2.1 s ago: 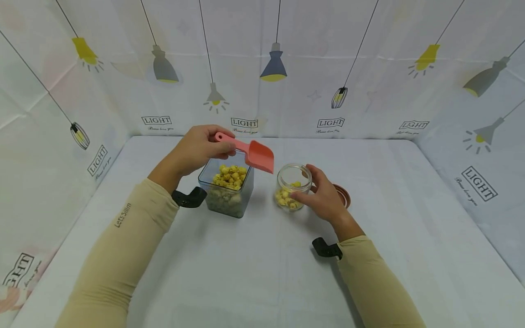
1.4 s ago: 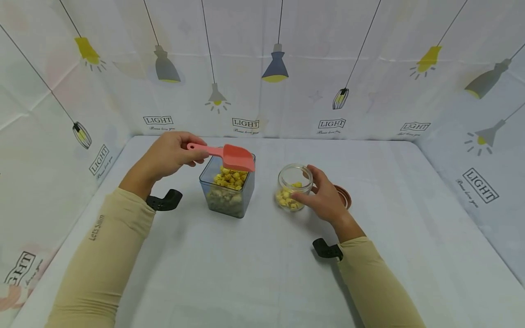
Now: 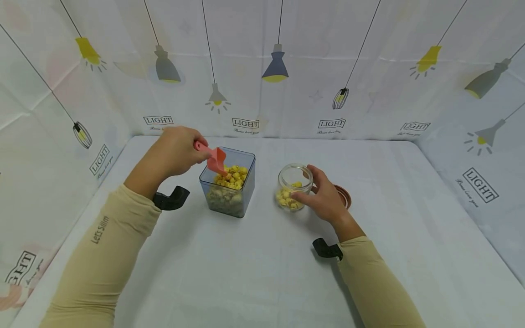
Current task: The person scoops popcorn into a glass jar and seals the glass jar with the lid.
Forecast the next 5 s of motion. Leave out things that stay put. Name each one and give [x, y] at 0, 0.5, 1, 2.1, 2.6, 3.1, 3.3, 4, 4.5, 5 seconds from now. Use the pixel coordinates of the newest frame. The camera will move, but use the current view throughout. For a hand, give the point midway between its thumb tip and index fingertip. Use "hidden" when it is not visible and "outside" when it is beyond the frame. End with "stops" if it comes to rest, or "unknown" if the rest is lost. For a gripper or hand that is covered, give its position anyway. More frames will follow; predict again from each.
pink plastic scoop: [213, 158] [214, 159] [218, 166] [223, 168] [223, 170] [224, 170] [225, 170] [228, 169] stops
left hand: [215, 153] [219, 154] [221, 162] [219, 162] [220, 167] [218, 166] [217, 165] [219, 163] [221, 161] [217, 160]

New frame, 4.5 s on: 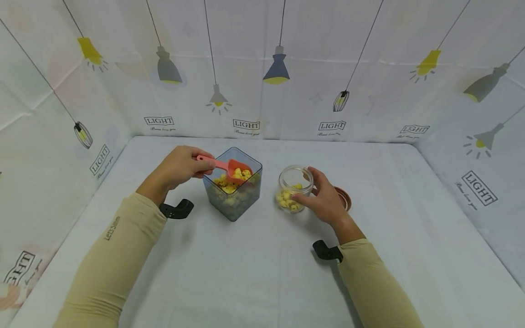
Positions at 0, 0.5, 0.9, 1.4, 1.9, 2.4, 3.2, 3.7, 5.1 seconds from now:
pink plastic scoop: [231, 169] [230, 167] [230, 168] [232, 168] [229, 166] [223, 164] [238, 155] [257, 151] [282, 164]
left hand: [222, 162] [218, 161] [217, 162] [222, 160] [215, 161] [209, 160] [221, 151] [240, 146] [276, 156]

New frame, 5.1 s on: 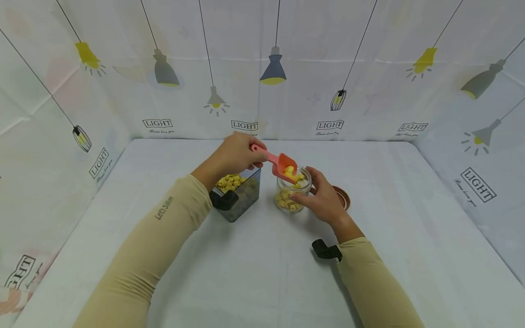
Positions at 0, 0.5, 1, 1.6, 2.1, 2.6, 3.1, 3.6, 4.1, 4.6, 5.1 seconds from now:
pink plastic scoop: [279, 164] [279, 162] [271, 156] [223, 158] [207, 166] [213, 171] [217, 168] [210, 169] [206, 173] [214, 179] [217, 179]
left hand: [273, 156] [275, 154] [257, 146] [209, 148] [193, 158] [200, 162] [207, 160] [204, 154] [200, 161] [209, 171] [210, 171]

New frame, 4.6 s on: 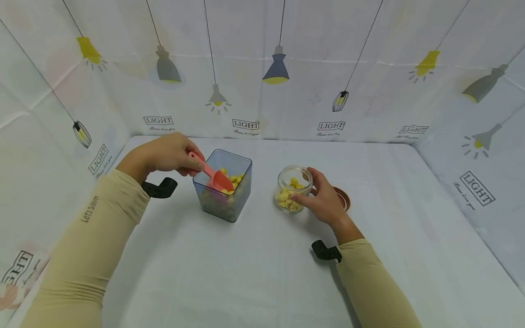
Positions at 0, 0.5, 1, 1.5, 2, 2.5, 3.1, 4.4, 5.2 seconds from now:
pink plastic scoop: [216, 178] [218, 178] [222, 177] [222, 177] [219, 175] [217, 171] [227, 155] [272, 156] [280, 163]
left hand: [211, 169] [212, 170] [215, 172] [214, 171] [207, 168] [203, 164] [211, 149] [260, 146] [275, 154]

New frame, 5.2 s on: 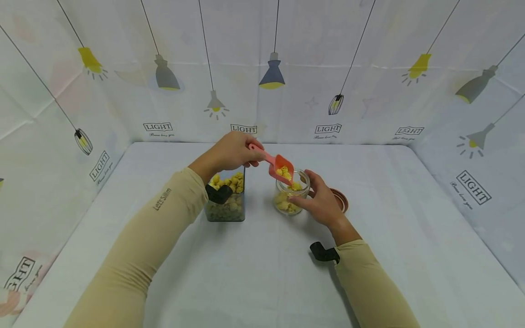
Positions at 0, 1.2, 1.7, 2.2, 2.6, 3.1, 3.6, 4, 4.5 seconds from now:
pink plastic scoop: [276, 166] [279, 167] [275, 165] [261, 155] [226, 150] [205, 164] [207, 166] [212, 170] [211, 170]
left hand: [271, 157] [279, 158] [274, 155] [252, 144] [215, 139] [196, 149] [205, 154] [214, 160] [213, 159]

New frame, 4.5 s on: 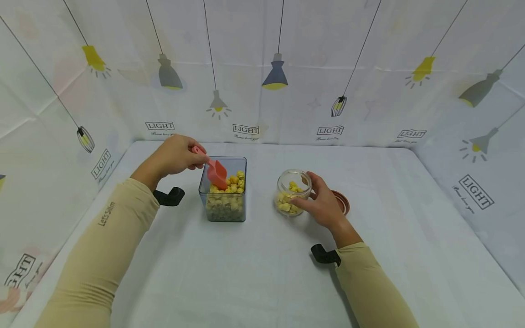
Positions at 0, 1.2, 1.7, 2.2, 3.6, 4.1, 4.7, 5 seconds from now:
pink plastic scoop: [213, 170] [222, 173] [223, 173] [225, 173] [224, 167] [220, 165] [233, 158] [246, 155]
left hand: [215, 159] [216, 164] [216, 164] [216, 164] [210, 162] [207, 160] [218, 152] [231, 149]

